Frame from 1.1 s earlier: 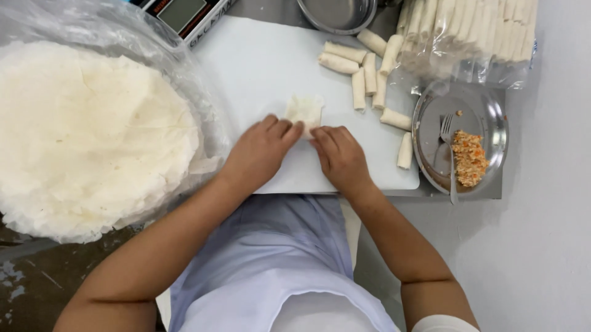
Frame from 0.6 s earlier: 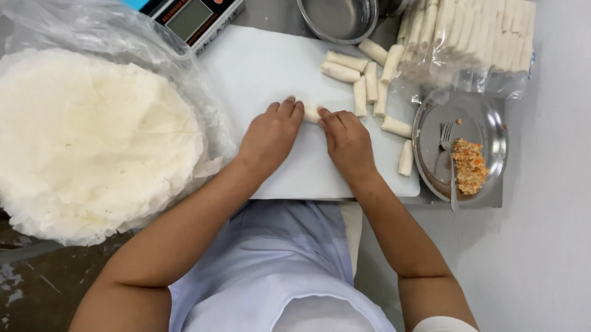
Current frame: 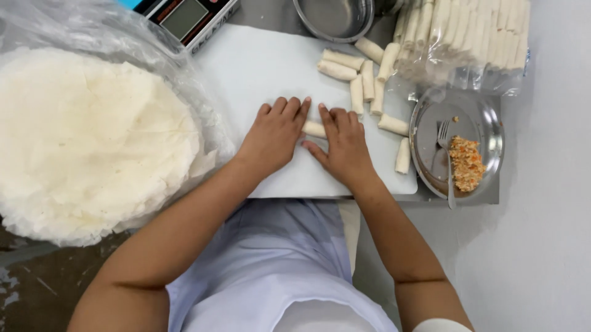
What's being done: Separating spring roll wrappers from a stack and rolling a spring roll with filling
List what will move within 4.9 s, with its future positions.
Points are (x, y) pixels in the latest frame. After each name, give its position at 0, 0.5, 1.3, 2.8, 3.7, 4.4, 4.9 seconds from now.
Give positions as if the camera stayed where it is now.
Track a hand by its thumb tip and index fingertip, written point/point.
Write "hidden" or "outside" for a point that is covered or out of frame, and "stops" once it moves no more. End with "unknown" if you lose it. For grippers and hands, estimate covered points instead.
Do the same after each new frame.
white spring roll: (314, 129) (374, 83) (383, 82) stops
thin spring roll wrapper: hidden hidden (314, 109) (297, 135) (297, 134) stops
metal fork: (449, 160) (449, 160) (449, 160) (353, 157) (448, 168) stops
portion of orange filling: hidden hidden hidden (323, 141) (307, 152) (307, 152) hidden
left hand: (299, 131)/(308, 102) (171, 163)/(168, 156) (268, 137)/(286, 132) (290, 182)/(294, 181) (289, 181)/(283, 184) (296, 170)/(295, 168) (299, 159)/(307, 155)
right hand: (306, 138)/(317, 107) (336, 109)/(352, 83) (364, 157)/(349, 151) (371, 177)/(356, 170) (392, 165)/(399, 161) (354, 162)/(345, 138) (316, 161)/(323, 152)

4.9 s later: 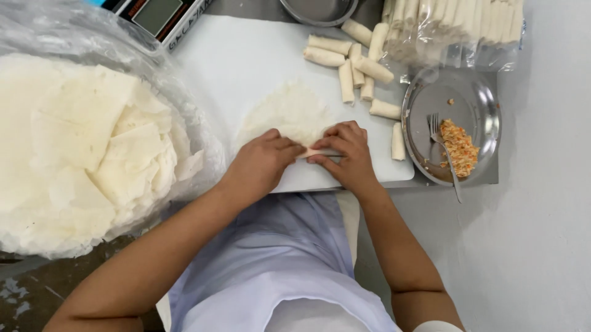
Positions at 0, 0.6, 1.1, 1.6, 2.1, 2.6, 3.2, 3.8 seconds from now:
thin spring roll wrapper: (291, 122) (282, 115) (291, 113) (291, 119) (292, 117) (294, 113) (294, 101) (299, 108)
left hand: (292, 152)/(301, 147) (260, 145)/(269, 136) (292, 164)/(293, 128) (302, 173)/(293, 130) (297, 179)/(294, 133) (277, 130)/(289, 110) (276, 111)/(286, 102) (281, 113)/(291, 104)
right hand: (311, 152)/(317, 142) (298, 148)/(295, 137) (307, 68)/(314, 16) (302, 133)/(301, 75) (303, 152)/(313, 85) (299, 132)/(298, 119) (298, 115)/(299, 100) (304, 119)/(303, 101)

